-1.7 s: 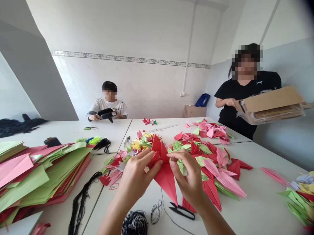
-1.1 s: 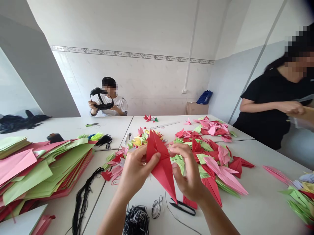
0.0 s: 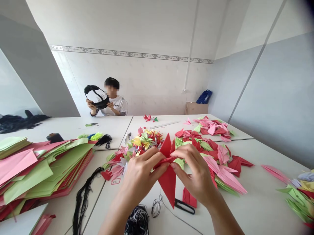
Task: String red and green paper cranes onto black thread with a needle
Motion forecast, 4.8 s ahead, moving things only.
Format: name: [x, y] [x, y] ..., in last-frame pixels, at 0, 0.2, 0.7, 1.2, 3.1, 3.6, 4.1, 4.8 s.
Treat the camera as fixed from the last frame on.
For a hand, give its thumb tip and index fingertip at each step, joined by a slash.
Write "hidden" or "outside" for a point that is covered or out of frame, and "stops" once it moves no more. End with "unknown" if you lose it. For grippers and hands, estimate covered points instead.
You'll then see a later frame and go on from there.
red paper crane: [167, 168] [168, 171] [167, 173] [165, 174] [145, 147] [153, 158] [172, 183] [180, 186]
left hand: [164, 160]/[161, 168] [168, 164]/[166, 169] [169, 167]/[164, 172] [169, 167]/[163, 172] [148, 148]/[144, 155] [152, 161]/[142, 166] [160, 196]/[160, 184] [164, 188]/[165, 165]
right hand: [177, 161]/[172, 158] [176, 162]/[173, 166] [177, 167]/[172, 170] [177, 166]/[173, 170] unknown

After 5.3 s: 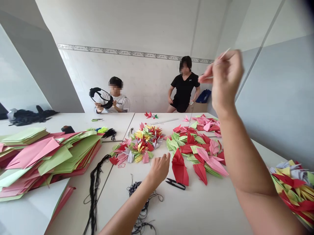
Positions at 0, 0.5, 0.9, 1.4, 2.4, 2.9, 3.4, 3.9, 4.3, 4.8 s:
red paper crane: [178, 162] [205, 170] [209, 172] [162, 155] stops
red paper crane: [183, 177] [196, 186] [201, 189] [197, 196] [160, 134] [160, 136] [163, 135] [159, 147] [145, 131] [149, 135]
needle with black thread: [222, 56] [302, 38] [250, 54] [206, 90] [169, 138] hidden hidden hidden [164, 142] [161, 141]
left hand: [165, 163]/[168, 161] [198, 201]/[196, 176] [203, 206]/[201, 178] [185, 225]/[195, 194] [153, 134]/[158, 136] [153, 135]/[157, 139] [155, 138]/[157, 137] [161, 145]/[162, 147] [150, 132]/[150, 133] [154, 133]/[153, 139]
right hand: [216, 55]/[218, 63] [283, 45]/[285, 50] [240, 61]/[239, 65] [200, 89]/[201, 92] [167, 139]/[168, 138] [165, 142]/[168, 141] [166, 144]/[166, 147] [167, 147]/[162, 148] [168, 143]/[165, 144] [165, 143]/[161, 144]

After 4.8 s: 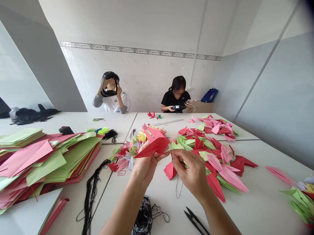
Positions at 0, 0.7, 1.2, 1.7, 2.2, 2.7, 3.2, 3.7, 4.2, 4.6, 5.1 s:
red paper crane: [154, 143] [163, 146] [163, 145] [162, 151] [161, 151] [165, 160] [152, 145] [160, 152] [161, 151] [164, 153] [166, 154]
black thread snips: [197, 221] [197, 221] [197, 221] [197, 221] [197, 221] [197, 221] [197, 221] [197, 221] [196, 196] [185, 161] [183, 157]
left hand: [161, 143]/[159, 148] [168, 145]/[167, 149] [168, 145]/[169, 151] [168, 148]/[166, 153] [167, 149]/[167, 154] [169, 152]/[166, 159] [151, 143]/[150, 145] [161, 148]/[159, 153] [161, 148]/[160, 153] [162, 149]/[159, 158] [164, 150]/[158, 161]
right hand: [175, 154]/[169, 155] [170, 153]/[173, 157] [172, 155]/[174, 160] [171, 158]/[175, 165] [167, 162]/[168, 164] [170, 162]/[169, 154] [194, 158]/[192, 153] [194, 208]/[195, 202] [199, 197]/[196, 199] [183, 163]/[181, 156] [180, 160]/[179, 157]

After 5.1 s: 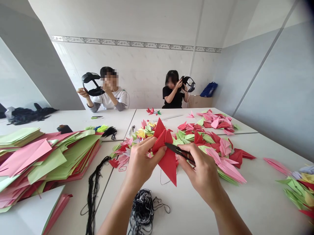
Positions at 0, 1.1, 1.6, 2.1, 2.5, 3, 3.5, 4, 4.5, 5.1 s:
red paper crane: hidden hidden [148, 168] [178, 191] stops
red paper crane: [165, 149] [174, 156] [159, 144] [176, 159] [182, 189] stops
black thread snips: [180, 152] [220, 153] [302, 159] [302, 159] [263, 140] [202, 137] [185, 143] [190, 140] [202, 134] [271, 141]
needle with black thread: hidden [193, 148] [267, 143] [264, 139] [231, 134] hidden hidden hidden hidden [236, 132]
left hand: [163, 145]/[157, 156] [170, 153]/[164, 160] [157, 141]/[154, 149] [173, 156]/[169, 162] [175, 170]/[180, 168] [158, 158]/[161, 154] [159, 157]/[162, 155] [160, 154]/[163, 152] [167, 154]/[170, 154] [180, 165]/[185, 160]
right hand: [179, 155]/[178, 152] [202, 140]/[201, 144] [288, 140]/[304, 146] [294, 138]/[298, 141] [231, 128]/[234, 131] [197, 135]/[197, 136] [185, 146]/[184, 144] [189, 141]/[188, 139] [196, 131]/[196, 134] [240, 131]/[242, 131]

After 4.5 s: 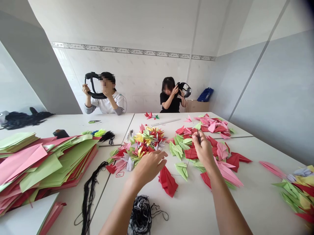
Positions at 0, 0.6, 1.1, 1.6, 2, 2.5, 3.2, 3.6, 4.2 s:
red paper crane: hidden hidden hidden hidden [196, 137] [186, 135] [167, 135] [140, 127] [157, 141]
light red paper crane: hidden hidden hidden hidden hidden [184, 143] [164, 153] [184, 142] hidden
green paper crane: [182, 170] [183, 169] [185, 171] [185, 164] stops
black thread snips: [199, 138] [258, 144] [195, 148] [193, 151] [199, 146] [204, 139] [193, 155] [198, 146] [192, 144]
left hand: [165, 158]/[168, 158] [178, 169]/[183, 164] [182, 178]/[188, 169] [175, 168]/[181, 164] [165, 158]/[170, 154] [159, 147]/[164, 143] [160, 142]/[162, 142] [139, 135]/[137, 131] [147, 141]/[154, 137]
right hand: [194, 135]/[193, 139] [233, 135]/[235, 135] [191, 148]/[191, 150] [187, 150]/[189, 152] [191, 145]/[192, 147] [195, 137]/[188, 136] [181, 154]/[184, 165] [190, 144]/[188, 149] [185, 142]/[185, 149]

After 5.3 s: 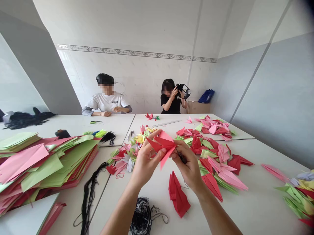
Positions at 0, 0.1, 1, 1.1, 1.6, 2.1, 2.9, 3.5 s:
red paper crane: [162, 146] [156, 141] [154, 143] [154, 143] [155, 144] [159, 147] [164, 154] [168, 159]
black thread snips: [182, 157] [185, 156] [178, 164] [178, 164] [172, 165] [178, 164] [191, 156] [178, 154]
needle with black thread: hidden [174, 148] [168, 153] [167, 153] hidden hidden [182, 150] hidden
left hand: [166, 148]/[168, 146] [160, 145]/[161, 144] [162, 146]/[162, 148] [161, 146]/[161, 146] [161, 147]/[160, 147] [164, 149]/[163, 151] [164, 149]/[163, 156] [163, 150]/[157, 160]
right hand: [173, 153]/[172, 158] [175, 151]/[174, 157] [174, 158]/[169, 157] [174, 157]/[169, 157] [167, 164]/[162, 159] [168, 161]/[173, 165] [181, 152]/[186, 155] [177, 155]/[178, 154]

